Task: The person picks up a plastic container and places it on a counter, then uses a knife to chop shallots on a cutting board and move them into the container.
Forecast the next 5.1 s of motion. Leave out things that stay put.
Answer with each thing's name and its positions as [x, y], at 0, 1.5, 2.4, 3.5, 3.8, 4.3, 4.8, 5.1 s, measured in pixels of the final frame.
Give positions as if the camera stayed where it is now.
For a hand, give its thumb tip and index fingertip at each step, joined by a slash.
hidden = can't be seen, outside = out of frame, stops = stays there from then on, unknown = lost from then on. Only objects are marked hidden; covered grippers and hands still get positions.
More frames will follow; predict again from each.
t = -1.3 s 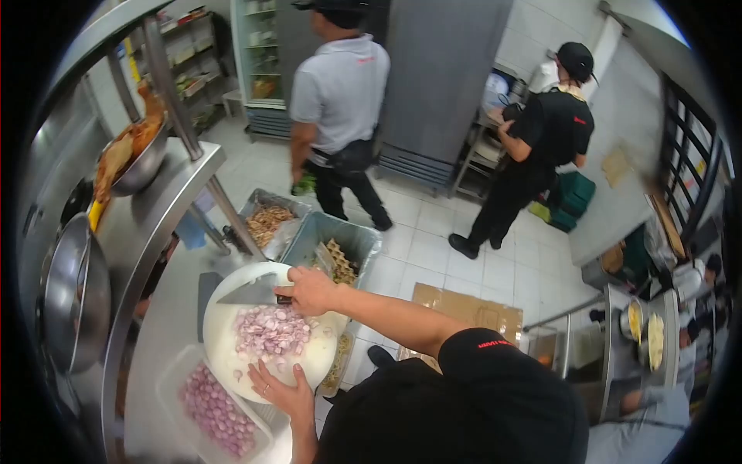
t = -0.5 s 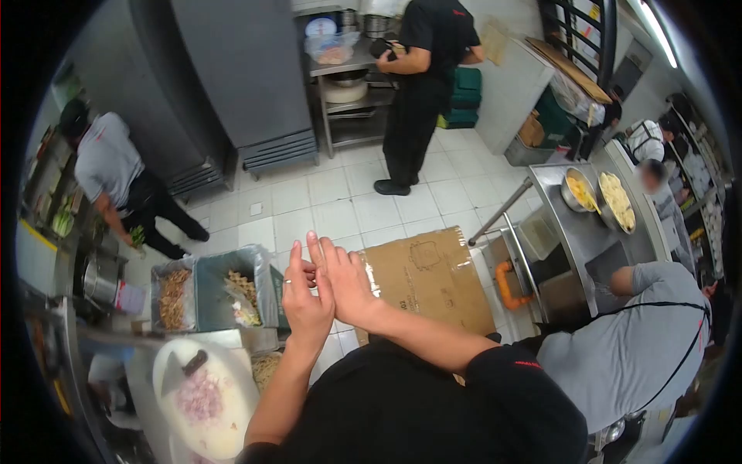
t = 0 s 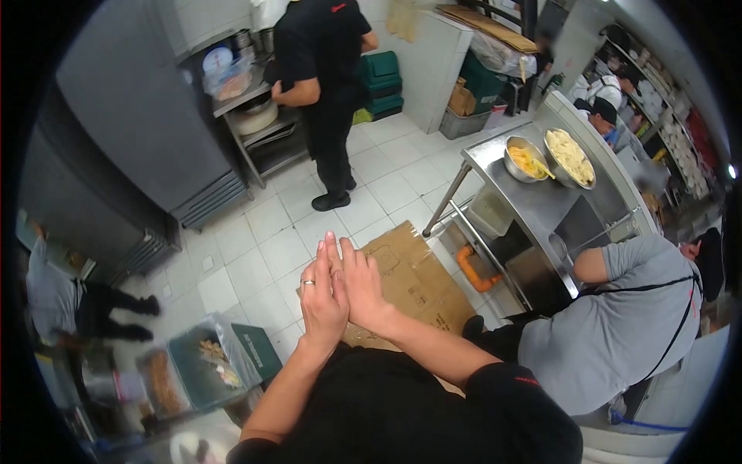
clear plastic container: hidden hidden hidden outside outside outside outside [396, 35]
left hand: [335, 269]/[320, 241] [452, 81]/[457, 65] [432, 37]/[433, 27] [385, 94]/[377, 97] [387, 93]/[380, 96] [389, 101]/[384, 104] [393, 103]/[386, 108] [410, 120]/[403, 130]
right hand: [331, 276]/[331, 234] [444, 97]/[453, 78] [429, 48]/[433, 40] outside outside outside outside [409, 19]/[405, 17]

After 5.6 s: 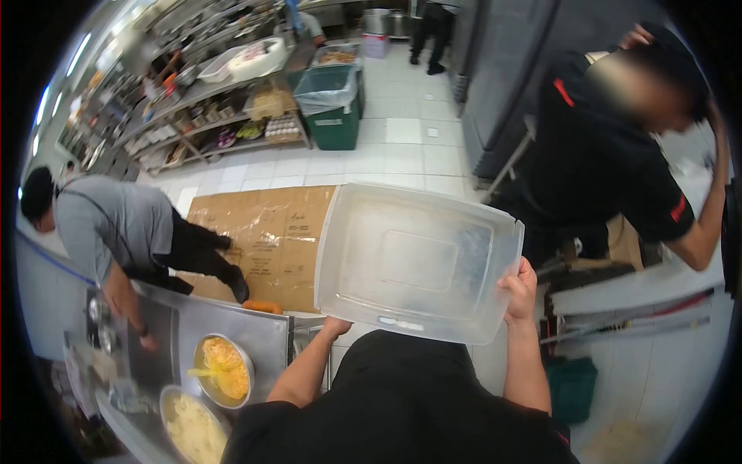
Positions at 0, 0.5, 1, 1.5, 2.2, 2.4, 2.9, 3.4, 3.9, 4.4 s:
clear plastic container: [417, 262] [370, 173] [298, 132] [352, 141] [349, 91] [350, 101] [255, 132] [198, 131] [197, 114] [198, 104]
white plastic basket of peeled shallots: [220, 70] [220, 70] [220, 70] [220, 70] [220, 70] [220, 70] [220, 70] [220, 70] [224, 65] [230, 54]
left hand: [355, 313]/[352, 307] [295, 244]/[296, 248] [288, 260]/[289, 265] [266, 228]/[267, 232] [249, 174]/[248, 182] [239, 165]/[238, 173] [223, 132]/[228, 146] [183, 127]/[182, 141] [182, 106]/[179, 115] [190, 92]/[186, 103]
right hand: [502, 282]/[504, 264] [418, 153]/[424, 148] [336, 92]/[341, 86] [360, 122]/[364, 120] [338, 77]/[345, 73] [341, 86]/[347, 83] [263, 106]/[264, 106] [206, 96]/[210, 96] [215, 79]/[218, 77] [214, 69]/[219, 66]

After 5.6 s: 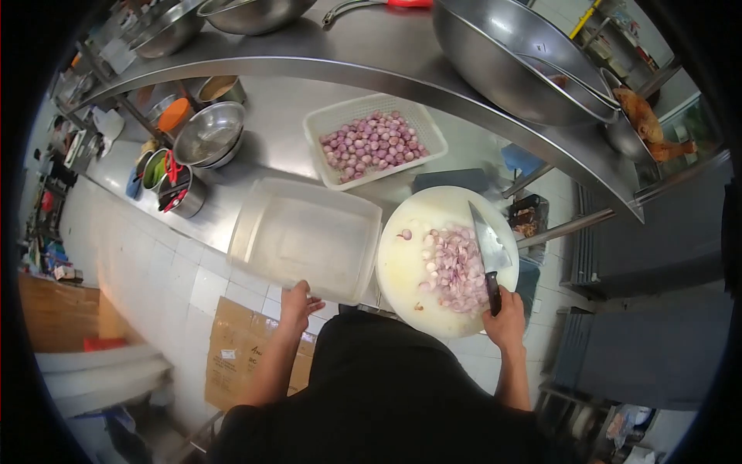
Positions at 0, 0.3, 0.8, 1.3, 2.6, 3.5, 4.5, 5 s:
black-handled kitchen knife: [489, 253] [486, 252] [501, 316] [474, 315] [515, 242] [462, 265] [432, 243] [397, 253]
pile of sliced shallots: [453, 268] [453, 268] [460, 268] [461, 256] [468, 256] [461, 278] [443, 263] [290, 231]
left hand: [308, 285]/[308, 283] [340, 288]/[304, 267] [471, 314]/[467, 253] [489, 298]/[491, 281] [463, 260]/[448, 218] [464, 340]/[464, 278] [451, 264]/[447, 248] [322, 219]/[307, 210]
right hand: [491, 312]/[502, 287] [504, 302]/[515, 286] [517, 351]/[521, 330] [479, 333]/[484, 309] [524, 275]/[527, 252] [494, 309]/[497, 284] [448, 300]/[448, 276] [425, 290]/[421, 268]

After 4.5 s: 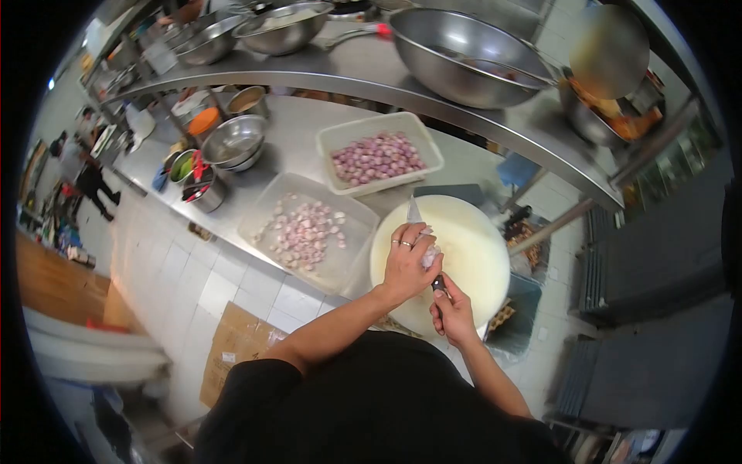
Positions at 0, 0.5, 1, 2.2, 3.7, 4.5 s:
black-handled kitchen knife: [424, 246] [387, 252] [474, 239] [349, 247] [448, 263] [479, 284]
pile of sliced shallots: [427, 252] [299, 226] [302, 234] stops
handful of whole peeled shallots: hidden hidden hidden hidden [356, 155] [427, 251]
left hand: [435, 256]/[431, 239] [326, 219]/[314, 211] [451, 298]/[440, 253] [345, 233]/[335, 208] [366, 152]/[366, 151] [430, 268]/[439, 239]
right hand: [434, 292]/[435, 272] [410, 279]/[409, 261] [489, 275]/[488, 252] [364, 276]/[362, 253] [444, 297]/[449, 290] [487, 321]/[497, 306]

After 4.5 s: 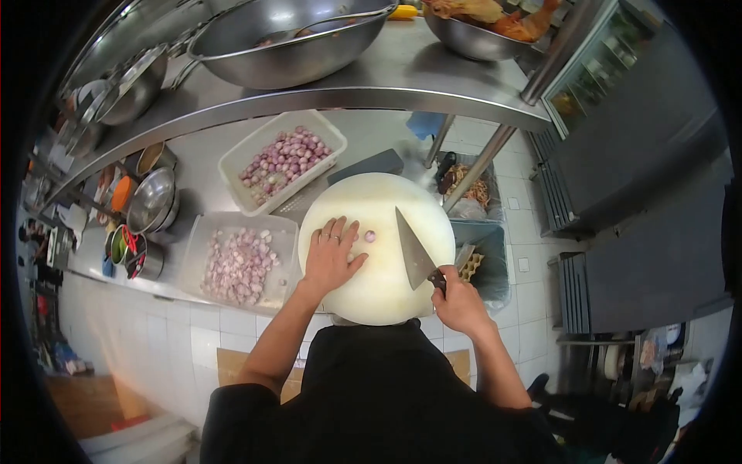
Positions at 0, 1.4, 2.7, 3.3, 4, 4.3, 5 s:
black-handled kitchen knife: [416, 255] [419, 288] [425, 277] [419, 274] [430, 274] [426, 274] [421, 275]
left hand: [361, 255]/[358, 224] [391, 279]/[394, 273] [400, 274]/[402, 269] stops
right hand: [438, 291]/[445, 270] [448, 321]/[452, 310] [453, 308]/[461, 301] [452, 309]/[461, 303] [457, 301]/[467, 297] [453, 304]/[461, 300] [451, 308]/[458, 301]

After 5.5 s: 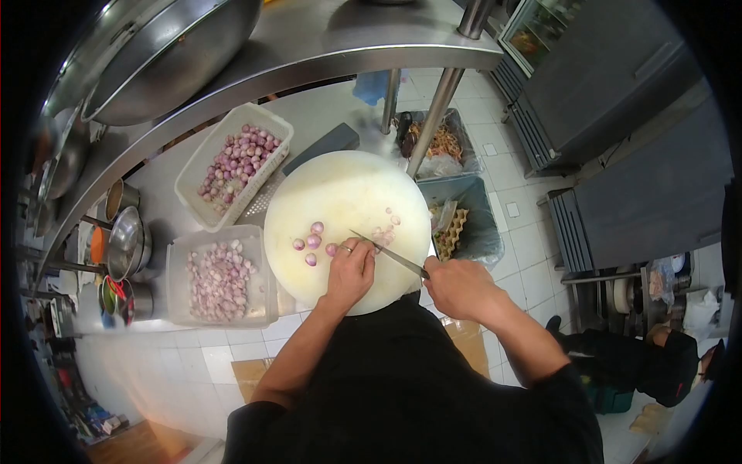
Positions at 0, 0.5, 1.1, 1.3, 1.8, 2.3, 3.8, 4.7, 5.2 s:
black-handled kitchen knife: [392, 254] [392, 256] [391, 257] [394, 256] [388, 257] [398, 255] [397, 255] [410, 245] [400, 254]
left hand: [370, 253]/[372, 249] [369, 254]/[371, 250] [368, 253]/[371, 250] [368, 254]/[370, 251] [368, 255]/[370, 250] [349, 256]/[347, 249] [372, 259]/[371, 253] [382, 248]/[381, 241] [358, 249]/[358, 238]

